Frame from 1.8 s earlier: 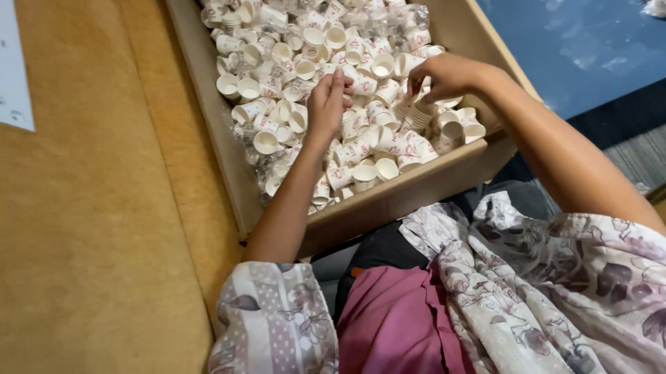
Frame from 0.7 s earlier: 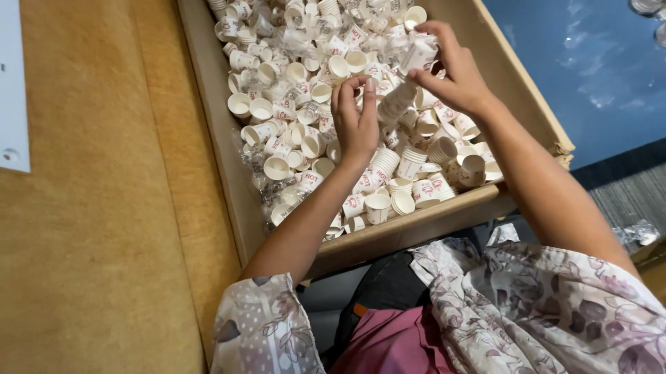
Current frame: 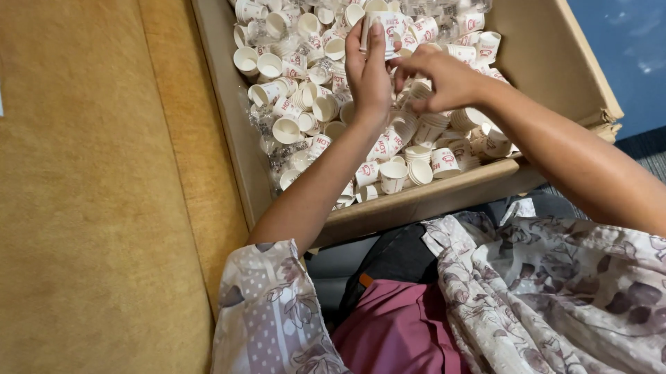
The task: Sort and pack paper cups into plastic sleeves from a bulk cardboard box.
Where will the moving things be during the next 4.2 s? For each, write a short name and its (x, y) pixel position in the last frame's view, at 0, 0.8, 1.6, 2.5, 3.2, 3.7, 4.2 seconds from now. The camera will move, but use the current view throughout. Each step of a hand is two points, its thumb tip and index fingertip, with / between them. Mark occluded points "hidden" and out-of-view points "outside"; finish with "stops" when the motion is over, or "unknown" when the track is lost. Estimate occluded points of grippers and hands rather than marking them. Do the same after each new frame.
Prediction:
tall stack of white paper cups: (382, 34) (410, 48) (407, 42) (418, 52) (429, 59) (415, 47) (416, 47)
left hand: (374, 28)/(372, 18) (407, 43)/(408, 32) (395, 36)/(398, 29) (409, 42)/(419, 48) (415, 47)/(423, 52) (419, 39)/(424, 47) (416, 39)/(418, 45)
right hand: (413, 108)/(389, 69) outside (413, 106)/(417, 89) (447, 16)/(451, 14) (449, 6)/outside (438, 13)/(429, 6) (411, 124)/(409, 115)

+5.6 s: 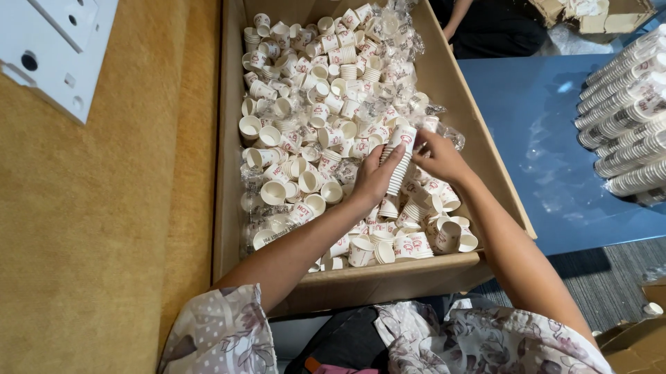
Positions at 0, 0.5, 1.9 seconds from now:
right hand: (412, 156)/(411, 140) (410, 201)/(408, 190) (399, 179)/(396, 167)

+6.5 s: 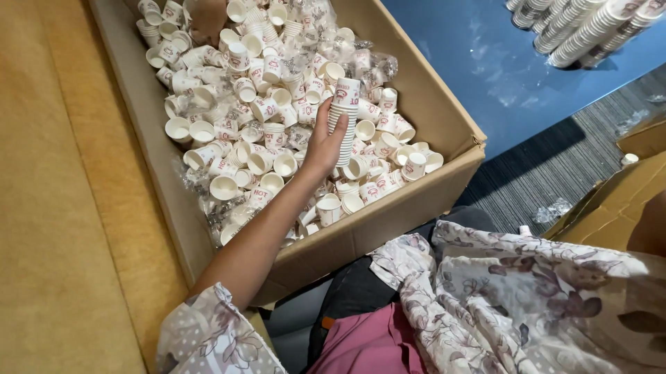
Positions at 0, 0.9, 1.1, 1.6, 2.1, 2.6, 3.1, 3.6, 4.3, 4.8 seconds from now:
tall stack of white paper cups: (342, 121) (336, 119) (334, 116) (336, 123) (339, 122) (344, 120) (335, 113) (331, 110) (338, 121) (338, 112)
short stack of white paper cups: hidden hidden hidden hidden hidden hidden hidden (356, 107) (370, 65) (374, 57)
left hand: (345, 114)/(332, 96) (336, 110)/(326, 94) (335, 109)/(325, 93) (338, 112)/(325, 95) (342, 116)/(330, 97) (345, 114)/(332, 97) (336, 109)/(322, 91) (331, 108)/(316, 91) (339, 114)/(326, 97) (338, 112)/(327, 92)

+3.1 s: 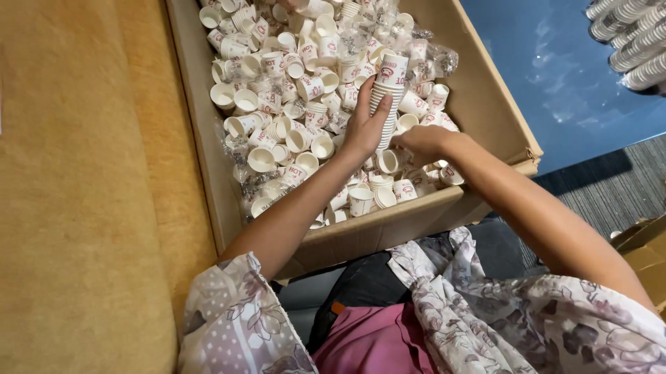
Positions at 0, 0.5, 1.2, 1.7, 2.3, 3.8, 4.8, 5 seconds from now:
tall stack of white paper cups: (387, 100) (384, 96) (390, 107) (393, 97) (403, 118) (407, 116) (393, 89) (410, 90)
short stack of white paper cups: hidden (408, 97) (432, 55) (437, 47) (426, 67) (423, 68) hidden hidden
left hand: (390, 95)/(377, 75) (385, 94)/(370, 74) (392, 101)/(379, 82) (392, 99)/(382, 77) (405, 109)/(399, 87) (412, 118)/(402, 86) (396, 101)/(374, 78) (408, 106)/(386, 75)
right hand: (418, 166)/(400, 149) (411, 87)/(406, 95) (458, 41)/(449, 45) (464, 32)/(444, 53) (444, 53)/(432, 60) (437, 73)/(442, 73) (400, 133)/(385, 98) (409, 134)/(399, 99)

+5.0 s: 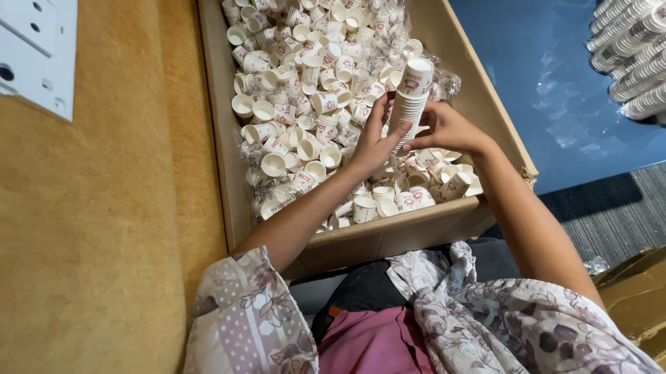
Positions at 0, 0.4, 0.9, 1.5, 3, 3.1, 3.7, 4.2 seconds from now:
tall stack of white paper cups: (409, 106) (552, 66) (565, 127) (578, 131) stops
clear printed plastic sleeve: hidden hidden hidden hidden (419, 64) (421, 68) (406, 80) (440, 43)
left hand: (408, 121)/(389, 92) (404, 123)/(390, 101) (404, 119)/(397, 109) (397, 117)/(391, 115) (383, 108)/(384, 106) (359, 88)/(368, 87) (355, 78)/(345, 76) (335, 78)/(336, 78)
right hand: (408, 148)/(399, 115) (511, 109)/(527, 77) (533, 155)/(558, 124) (567, 135)/(598, 99) (480, 68)/(480, 59) (485, 70)/(484, 62) (470, 78)/(470, 70) (487, 76)/(489, 62)

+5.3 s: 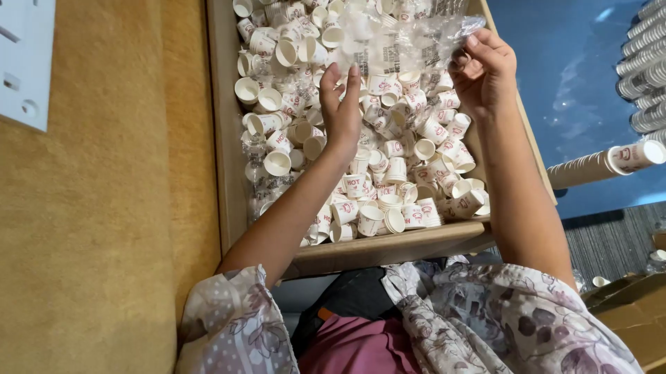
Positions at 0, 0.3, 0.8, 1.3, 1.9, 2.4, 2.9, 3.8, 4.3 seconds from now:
tall stack of white paper cups: (604, 164) (604, 164) (604, 164) (604, 164) (604, 164) (604, 164) (604, 164) (633, 169) outside
clear printed plastic sleeve: (406, 46) (401, 61) (441, 70) (453, 81) (533, 93) outside outside (645, 163) outside
left hand: (352, 71)/(338, 64) (353, 66)/(336, 58) (360, 71)/(382, 73) (372, 84)/(391, 88) (486, 95)/(491, 88) (655, 146)/outside (656, 155)/outside (596, 168)/(589, 165) (623, 172)/(655, 161)
right hand: (468, 41)/(467, 40) (460, 49)/(460, 46) (424, 64)/(400, 70) (411, 93)/(390, 94) (517, 147)/(520, 137) outside outside (605, 190)/(608, 190) (665, 175)/(651, 169)

